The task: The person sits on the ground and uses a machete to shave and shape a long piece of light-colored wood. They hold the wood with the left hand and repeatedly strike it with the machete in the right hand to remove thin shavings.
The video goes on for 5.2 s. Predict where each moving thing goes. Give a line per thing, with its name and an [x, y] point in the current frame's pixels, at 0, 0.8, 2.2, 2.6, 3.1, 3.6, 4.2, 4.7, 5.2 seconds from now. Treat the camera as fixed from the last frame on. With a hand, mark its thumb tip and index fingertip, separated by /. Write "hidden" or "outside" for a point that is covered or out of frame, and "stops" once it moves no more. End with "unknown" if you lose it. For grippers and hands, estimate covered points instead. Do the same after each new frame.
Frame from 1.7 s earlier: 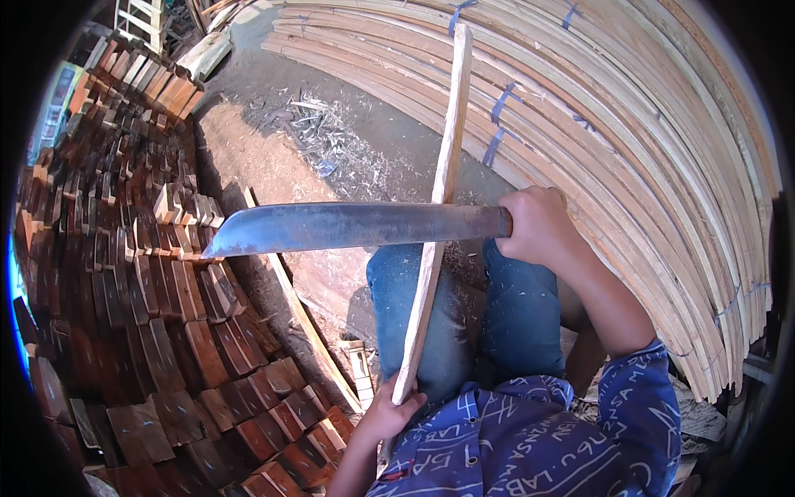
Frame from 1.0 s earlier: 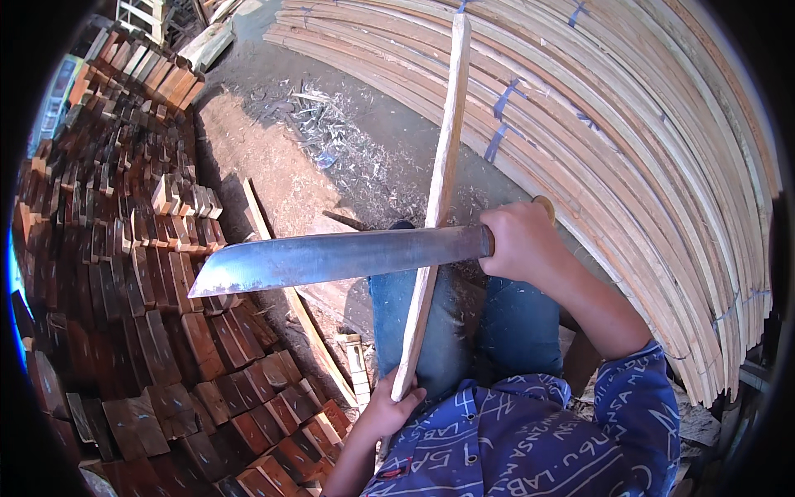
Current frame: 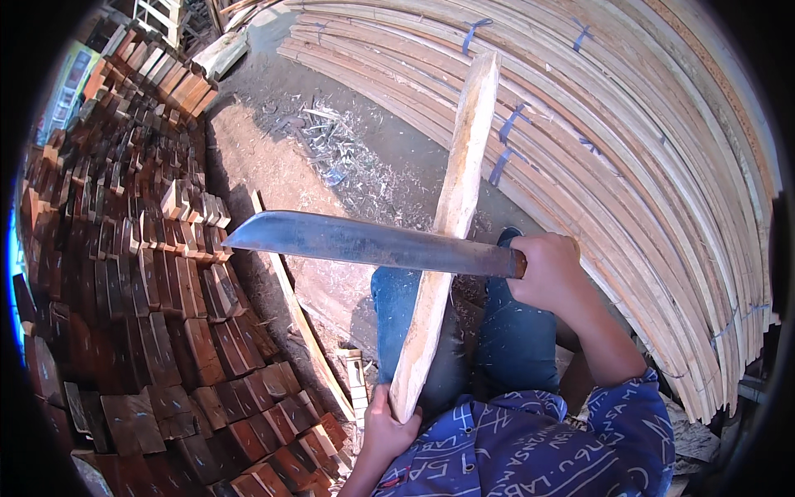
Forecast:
machete with wooden handle: [400, 248] [488, 137] [497, 169] [484, 206] [565, 72] [531, 105] [511, 137] [513, 133] [495, 162]
long light-colored piece of wood: [452, 224] [481, 226] [508, 235] [499, 241] [505, 227] [498, 224] [494, 227] [494, 225] [487, 228]
left hand: [418, 409]/[397, 392] [403, 396]/[385, 382] [405, 386]/[386, 370] [400, 387]/[383, 370] [396, 385]/[382, 367] [392, 391]/[384, 364] stops
right hand: [514, 278]/[521, 268] [550, 235]/[559, 238] [555, 292]/[558, 280] [548, 306]/[552, 299] [576, 196]/[585, 199] [571, 223]/[578, 223] [570, 245]/[575, 242] [571, 246]/[576, 242] [560, 282]/[563, 276]

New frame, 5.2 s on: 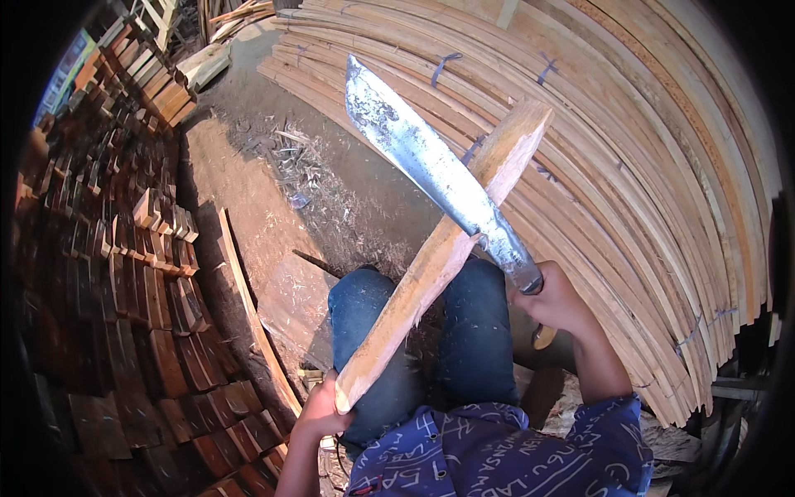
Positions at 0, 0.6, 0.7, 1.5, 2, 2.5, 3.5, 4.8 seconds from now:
machete with wooden handle: [452, 188] [519, 122] [568, 115] [445, 190] [554, 120] [423, 199] [413, 211] [473, 149]
long light-colored piece of wood: [445, 251] [440, 244] [441, 242] [424, 246] [429, 239] [421, 248] [416, 256] [420, 247]
right hand: [513, 298]/[516, 292] [533, 246]/[539, 248] [546, 237]/[549, 237] [476, 310]/[484, 308] [531, 242]/[540, 253] [484, 314]/[487, 307] [477, 312]/[484, 308] [502, 288]/[506, 283]

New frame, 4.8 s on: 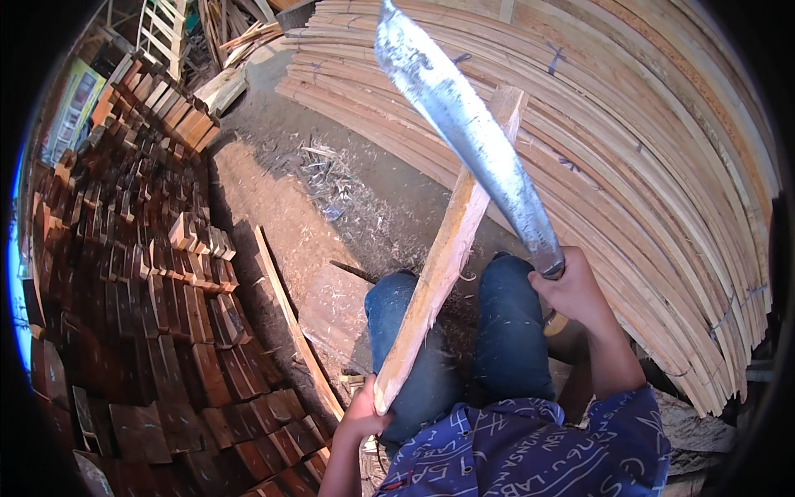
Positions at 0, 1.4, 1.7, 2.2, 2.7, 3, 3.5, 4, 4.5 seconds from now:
machete with wooden handle: [487, 149] [433, 241] [539, 143] [450, 197] [391, 296] [457, 191] [443, 240] [429, 277] [443, 228]
long light-colored piece of wood: [450, 248] [448, 255] [445, 258] [440, 251] [444, 249] [450, 253] [437, 300] stops
left hand: [390, 410]/[383, 381] [388, 414]/[381, 386] [389, 414]/[382, 382] [389, 415]/[381, 381] [390, 414]/[382, 381] [390, 412]/[382, 380] [371, 452]/[385, 432] [390, 449]/[401, 429] [398, 450]/[406, 430]
right hand: [528, 282]/[532, 277] [519, 321]/[520, 308] [547, 271]/[553, 275] [518, 308]/[525, 303] [501, 335]/[502, 322] [505, 306]/[507, 295] [500, 324]/[511, 318] [505, 291]/[512, 278] [521, 242]/[524, 231]

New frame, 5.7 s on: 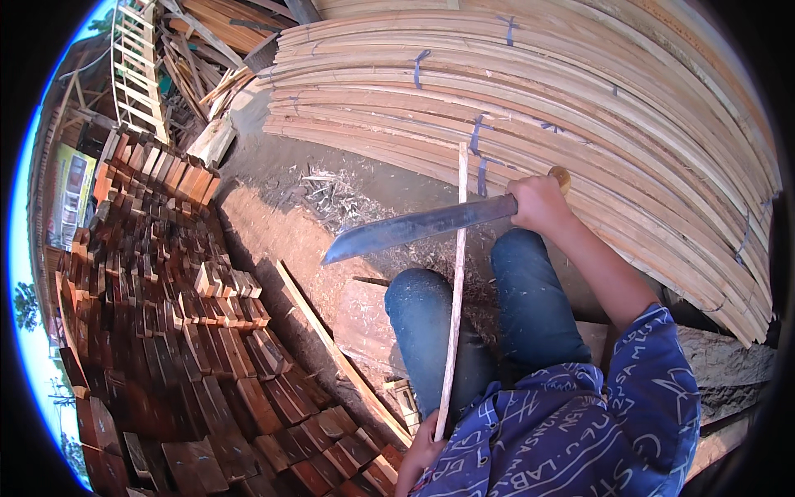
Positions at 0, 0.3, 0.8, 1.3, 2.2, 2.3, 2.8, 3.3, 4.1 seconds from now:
machete with wooden handle: [441, 220] [512, 130] [423, 187] [413, 227] [415, 177] [420, 176] [426, 130] [476, 220] [584, 175]
long light-colored piece of wood: [457, 292] [436, 282] [434, 281] [439, 281] [441, 278] [443, 277] [442, 281] [452, 270] [485, 263]
left hand: [446, 439]/[451, 412] [444, 441]/[445, 422] [431, 441]/[441, 419] [439, 440]/[446, 418] [446, 435]/[446, 417] [447, 435]/[447, 418] [446, 437]/[445, 419] [442, 439]/[445, 419] [446, 422]/[434, 401]
right hand: [516, 205]/[518, 196] [540, 188]/[549, 191] [508, 245]/[521, 243] [501, 224]/[501, 209] [500, 193]/[502, 182] [498, 198]/[502, 186] [505, 160]/[510, 154] [525, 258]/[531, 251] [562, 260]/[575, 267]

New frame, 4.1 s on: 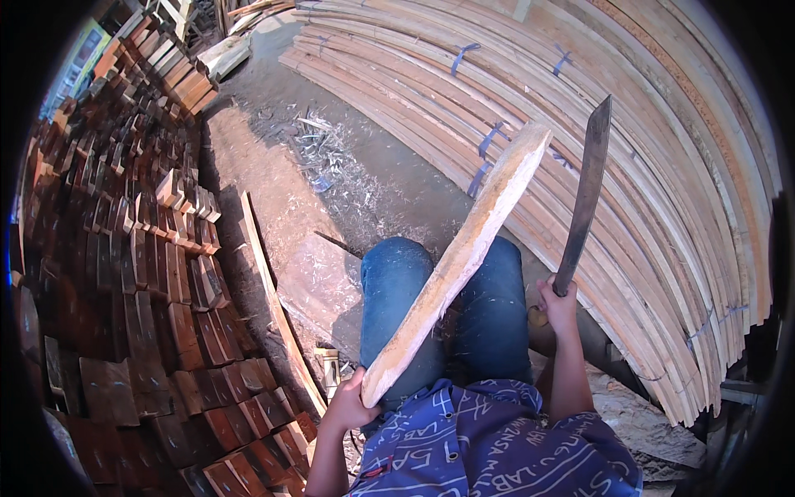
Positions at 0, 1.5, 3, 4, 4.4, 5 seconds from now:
machete with wooden handle: [584, 214] [473, 195] [487, 203] [462, 208] [470, 203] [464, 212]
long light-colored piece of wood: [462, 258] [447, 269] [449, 266] [433, 261] stops
left hand: [378, 405]/[371, 380] [348, 403]/[357, 391] stops
right hand: [535, 281]/[546, 292] [501, 278]/[511, 279] [487, 304]/[496, 303] [483, 309]/[492, 307] [474, 307]/[483, 309] [486, 307]/[497, 304]

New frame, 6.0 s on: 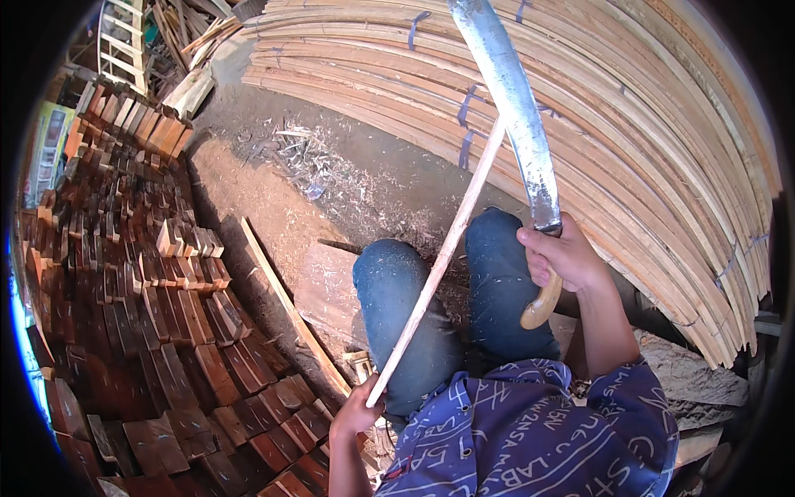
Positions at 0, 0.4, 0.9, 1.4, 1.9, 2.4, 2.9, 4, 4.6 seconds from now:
machete with wooden handle: [528, 139] [438, 189] [447, 175] [439, 166] [402, 286] [393, 295] [407, 263] [429, 255] [624, 164]
long light-colored piece of wood: [447, 248] [441, 246] [440, 244] [446, 233] [445, 236] [433, 232] [436, 234] [467, 234] [462, 220]
left hand: [379, 405]/[383, 392] [375, 407]/[381, 392] [384, 403]/[386, 389] [400, 389]/[396, 374] [402, 399]/[396, 381] [396, 404]/[398, 389] [402, 404]/[405, 388] [414, 407]/[405, 390] [413, 388]/[401, 374]
right hand: [513, 241]/[524, 249] [480, 303]/[494, 300] [469, 277]/[482, 287] [508, 268]/[523, 268] [484, 254]/[493, 250] [476, 259]/[475, 242] [491, 217]/[493, 208] [518, 215]/[527, 212] [600, 236]/[608, 250]

